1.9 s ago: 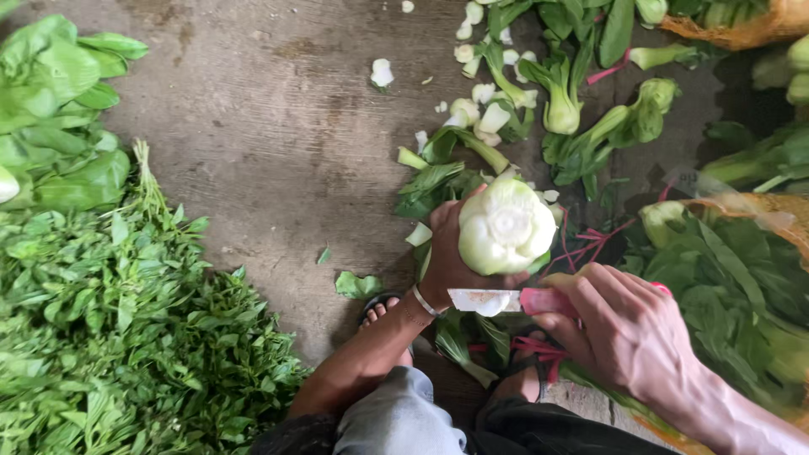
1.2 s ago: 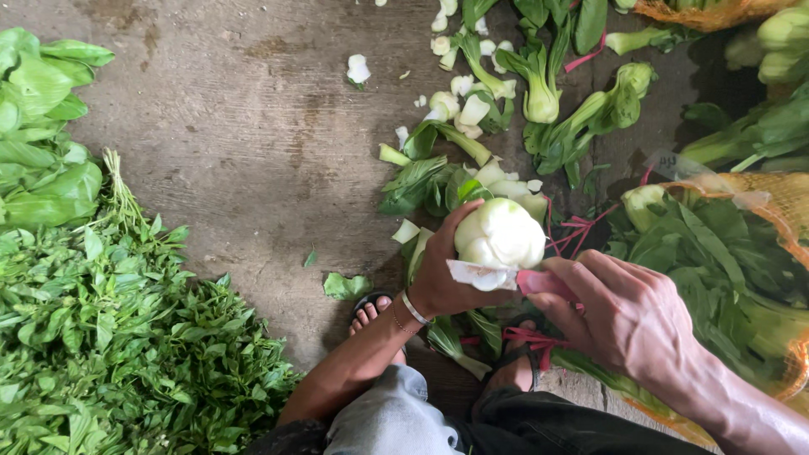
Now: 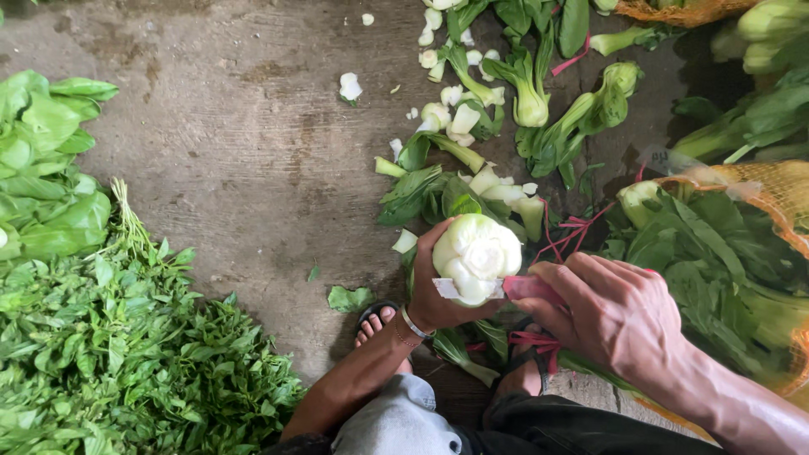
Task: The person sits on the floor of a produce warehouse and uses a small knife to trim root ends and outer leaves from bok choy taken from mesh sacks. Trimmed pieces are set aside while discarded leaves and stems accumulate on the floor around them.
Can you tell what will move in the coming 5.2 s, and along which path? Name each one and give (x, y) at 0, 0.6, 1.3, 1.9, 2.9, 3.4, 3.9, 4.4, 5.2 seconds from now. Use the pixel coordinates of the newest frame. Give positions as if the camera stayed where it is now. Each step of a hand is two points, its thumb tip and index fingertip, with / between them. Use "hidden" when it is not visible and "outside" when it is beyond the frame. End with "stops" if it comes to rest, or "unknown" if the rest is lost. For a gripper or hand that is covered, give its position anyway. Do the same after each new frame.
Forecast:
small knife with pink handle: (503, 288) (602, 173) (575, 195) (547, 232) (535, 282) (534, 313) (585, 227) (572, 221) (561, 219)
large bok choy: (477, 257) (480, 298) (502, 297) (506, 281) (468, 318) (478, 316) (501, 368) (415, 283) outside
left hand: (506, 303)/(451, 224) (497, 347)/(486, 265) (498, 354)/(497, 256) (488, 310)/(483, 244) (435, 310)/(503, 271) (454, 346)/(497, 269) (465, 412)/(535, 322) (368, 220)/(409, 207) (150, 187)/(95, 197)
right hand: (523, 306)/(540, 276) (596, 192)/(619, 198) (549, 238)/(535, 198) (533, 307)/(526, 239) (550, 296)/(555, 268) (545, 326)/(556, 290) (590, 232)/(591, 222) (584, 224)/(570, 234) (555, 215)/(556, 210)

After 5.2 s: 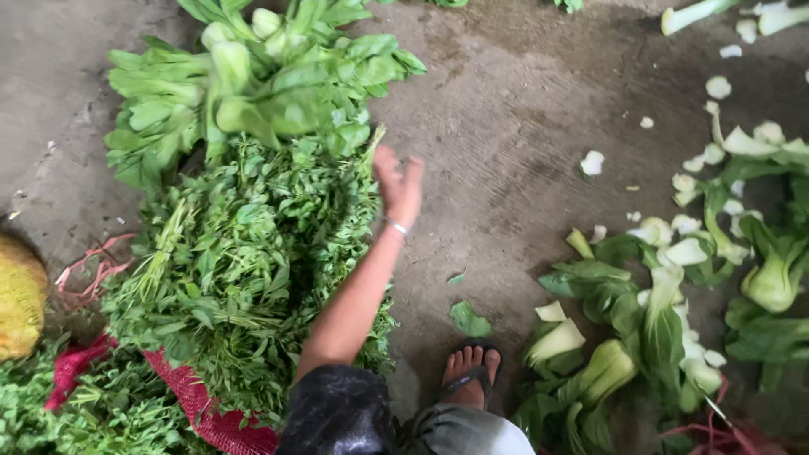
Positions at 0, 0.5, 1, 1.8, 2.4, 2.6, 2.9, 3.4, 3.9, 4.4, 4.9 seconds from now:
small knife with pink handle: (729, 426) outside outside (696, 403) outside outside (634, 453) outside (691, 446) (659, 428) (675, 432)
medium bok choy: hidden hidden hidden hidden hidden hidden outside (623, 413) (611, 327) (645, 388) (641, 394)
left hand: (418, 157)/(384, 142) (604, 317)/(609, 296) (598, 358)/(603, 341) (599, 415)/(607, 395) (599, 412)/(604, 391) (608, 425)/(617, 405) outside (623, 391)/(651, 438) (630, 360)/(625, 306) (652, 419)/(660, 359) (643, 418)/(655, 364)
right hand: (726, 416)/(729, 412) outside outside (747, 450)/(755, 449) outside outside outside/(652, 435) outside/(635, 452) outside/(710, 445) (666, 451)/(697, 442) (678, 454)/(719, 442)

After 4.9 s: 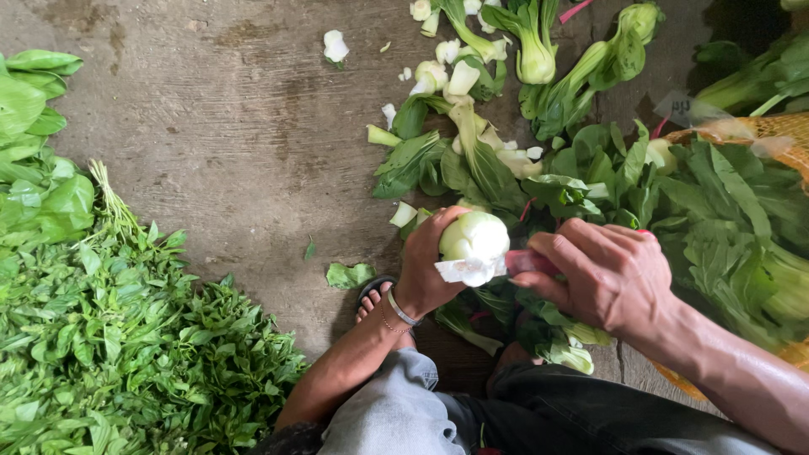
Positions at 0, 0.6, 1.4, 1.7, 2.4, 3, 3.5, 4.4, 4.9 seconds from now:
small knife with pink handle: (506, 264) (596, 166) (539, 206) (542, 222) (516, 268) (511, 288) (559, 218) (564, 202) (539, 240)
medium bok choy: (474, 244) (470, 271) (472, 292) (495, 256) (458, 254) (475, 272) (476, 284) (424, 241) hidden
left hand: (490, 260)/(466, 210) (492, 295)/(471, 236) (475, 278)/(497, 244) (503, 289)/(486, 232) (481, 292)/(477, 228) (490, 318)/(491, 263) (492, 325)/(493, 272) (435, 218)/(440, 225) (170, 43)/(164, 59)
right hand: (517, 281)/(538, 244) (601, 170)/(613, 170) (521, 254)/(511, 209) (517, 283)/(514, 234) (523, 285)/(537, 251) (519, 307)/(533, 266) (565, 218)/(585, 221) (546, 219)/(552, 198) (539, 256)/(536, 231)

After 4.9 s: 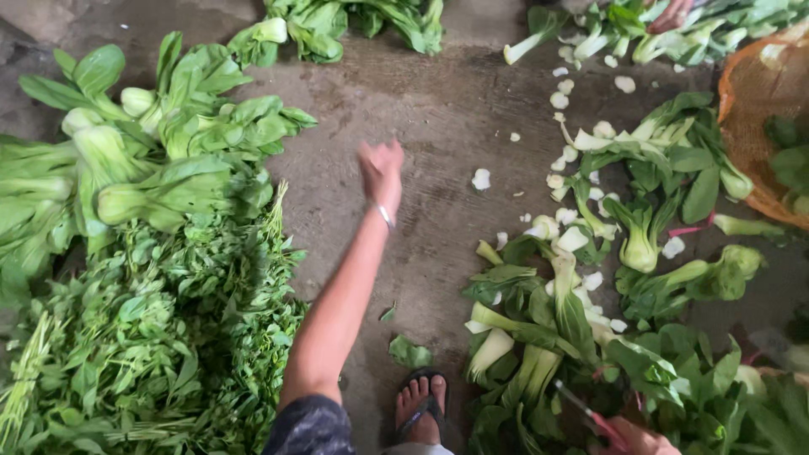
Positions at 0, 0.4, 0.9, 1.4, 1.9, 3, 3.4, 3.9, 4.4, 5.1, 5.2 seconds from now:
small knife with pink handle: (597, 420) outside outside (657, 403) (618, 446) (592, 412) (603, 414) (634, 392) (629, 389) (622, 398) (611, 410)
small bok choy: hidden hidden (581, 453) (537, 407) (528, 414) (542, 395) (535, 407) (528, 389) (503, 380) (458, 205) (398, 65)
left hand: (393, 152)/(377, 156) (473, 309)/(470, 301) (501, 360)/(501, 372) (520, 394)/(540, 416) (537, 342)/(569, 370) (565, 427)/(570, 383) (557, 436)/(558, 378) (549, 405)/(558, 339) (514, 337)/(532, 334) (455, 187)/(471, 203) (372, 91)/(412, 122)
right hand: (592, 436)/(595, 409) outside outside (607, 413)/(607, 403) (604, 442)/(585, 424) (593, 427)/(618, 416) (605, 416)/(630, 424) (646, 403)/(647, 422) (640, 414)/(651, 384) (627, 427)/(633, 400) (610, 435)/(612, 401)

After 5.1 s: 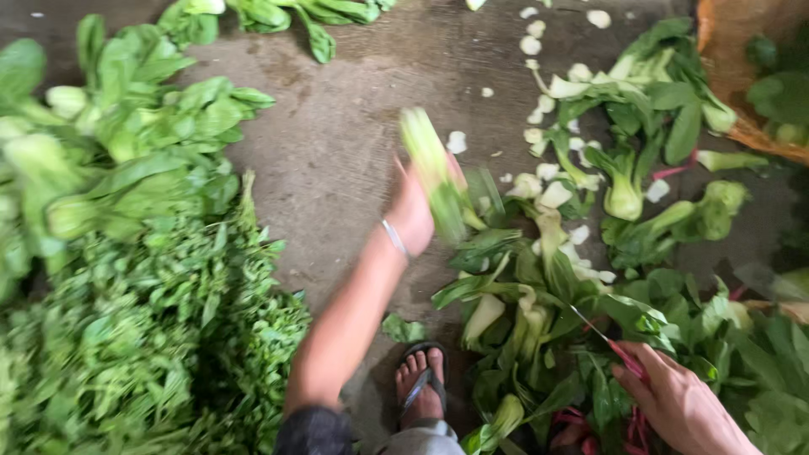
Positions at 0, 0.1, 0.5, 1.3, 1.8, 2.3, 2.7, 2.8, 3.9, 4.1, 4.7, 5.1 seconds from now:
small knife with pink handle: (614, 346) (605, 359) (601, 355) (678, 335) (621, 358) (612, 377) (614, 377) (611, 372) (619, 366) (627, 370) (585, 367) (605, 355)
small bok choy: (435, 171) (349, 22) outside hidden hidden hidden hidden hidden hidden hidden hidden hidden
small bok choy: (498, 425) (498, 425) (506, 407) (589, 356) (602, 359) (589, 363) (579, 352) (579, 343) (569, 370) (567, 362) (575, 375) (572, 381)
left hand: (425, 154)/(444, 169) (314, 55)/(365, 87) (513, 419)/(502, 401) (549, 399)/(563, 354) (587, 396)/(578, 341) (564, 391)/(570, 349) (555, 371)/(566, 352) (552, 365)/(563, 336) (545, 402)/(549, 352) (549, 402)/(553, 357) (570, 428)/(574, 370) (565, 422)/(576, 364)
right hand: (621, 374)/(626, 347) (606, 383)/(606, 350) (600, 376)/(609, 351) (645, 359)/(628, 332) (596, 388)/(611, 351) (614, 395)/(609, 377) (613, 394)/(620, 358) (610, 386)/(627, 357) (618, 375)/(644, 385) (630, 378)/(647, 386) (568, 397)/(581, 363) (582, 381)/(606, 372)

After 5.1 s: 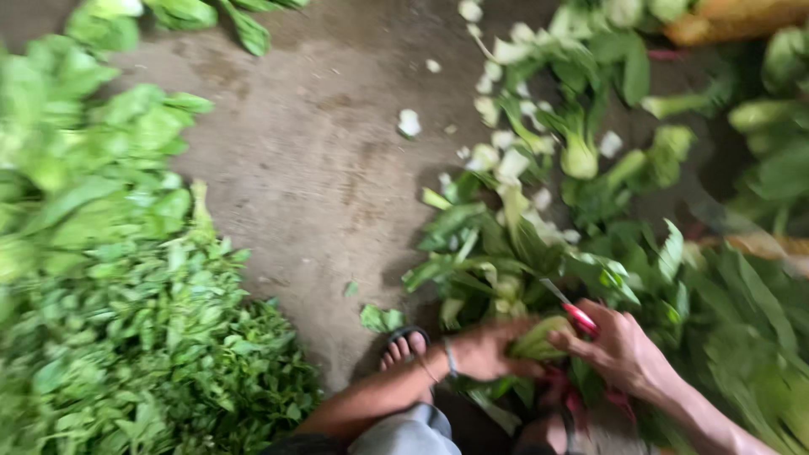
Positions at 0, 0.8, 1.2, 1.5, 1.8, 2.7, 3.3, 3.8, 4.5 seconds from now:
small knife with pink handle: (570, 308) (596, 285) (685, 272) (777, 249) (629, 307) (570, 317) (542, 326) (537, 342) (544, 347)
leafy bok choy: hidden hidden (657, 291) (676, 265) (600, 246) (494, 274) (513, 301) (504, 312) (502, 333)
left hand: (539, 378)/(545, 321) (454, 245)/(439, 227) (463, 282)/(462, 269) (477, 286)/(475, 272) (507, 282)/(557, 314) (511, 305)/(487, 240) (528, 341)/(501, 267) (514, 355)/(504, 278) (502, 373)/(512, 295)
right hand: (552, 336)/(574, 323) (589, 304)/(612, 248) (658, 289)/(678, 280) (714, 262)/(731, 253) (604, 325)/(601, 295) (581, 324)/(591, 308) (547, 341)/(559, 325) (544, 356)/(565, 331) (548, 367)/(569, 339)

